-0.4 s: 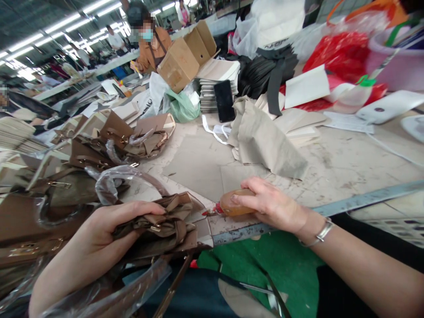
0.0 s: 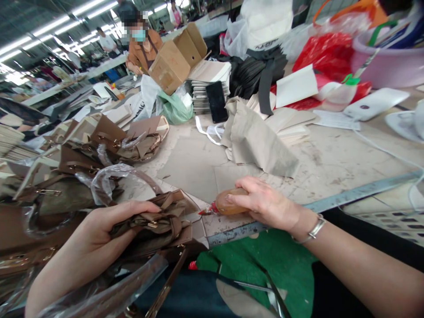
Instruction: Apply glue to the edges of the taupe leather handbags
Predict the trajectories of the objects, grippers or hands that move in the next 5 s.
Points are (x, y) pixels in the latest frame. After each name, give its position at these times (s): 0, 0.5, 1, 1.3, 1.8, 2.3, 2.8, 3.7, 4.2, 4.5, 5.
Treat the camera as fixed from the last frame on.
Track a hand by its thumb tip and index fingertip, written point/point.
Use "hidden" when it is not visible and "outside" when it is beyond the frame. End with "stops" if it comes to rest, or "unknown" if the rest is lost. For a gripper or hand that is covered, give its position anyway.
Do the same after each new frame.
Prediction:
taupe leather handbag: (158, 226) (163, 238) (163, 237) (164, 238) (162, 237) (163, 231) (161, 233) (161, 231) (161, 232) (163, 233) (165, 234)
amber glue bottle with red nozzle: (229, 202) (229, 204) (231, 203) (231, 206) (229, 208) (231, 204) (233, 214) (227, 201) (233, 207) (230, 200) (229, 200)
left hand: (142, 222)/(160, 213) (140, 239)/(164, 229) (144, 236)/(168, 227) (146, 237)/(169, 228) (145, 233)/(168, 226) (147, 228)/(166, 220) (139, 231)/(159, 221) (142, 227)/(163, 220) (142, 230)/(164, 223) stops
right hand: (243, 201)/(230, 203) (245, 203)/(225, 200) (249, 202)/(225, 200) (250, 204)/(225, 203) (253, 207)/(227, 206) (246, 204)/(228, 203) (249, 213)/(234, 214) (246, 204)/(225, 196) (256, 206)/(232, 204) (250, 202)/(228, 198) (248, 201)/(225, 196)

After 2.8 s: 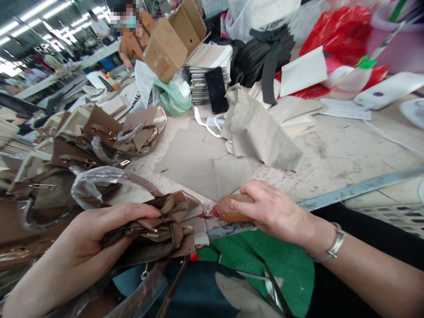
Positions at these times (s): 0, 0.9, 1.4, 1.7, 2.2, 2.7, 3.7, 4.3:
taupe leather handbag: (156, 229) (156, 227) (156, 227) (159, 229) (160, 230) (161, 231) (165, 244) (160, 249)
amber glue bottle with red nozzle: (232, 208) (226, 195) (232, 202) (229, 194) (228, 194) (229, 202) (234, 203) (234, 206)
left hand: (133, 227)/(153, 217) (136, 222)/(158, 215) (136, 225)/(158, 218) (137, 226)/(160, 219) (138, 228)/(161, 220) (138, 231)/(163, 224) (144, 256)/(171, 248) (139, 263)/(170, 255)
right hand: (249, 208)/(234, 209) (246, 198)/(225, 190) (256, 201)/(231, 198) (250, 196)/(228, 192) (248, 195)/(225, 191) (250, 200)/(228, 197) (257, 203)/(230, 202) (259, 208)/(230, 204)

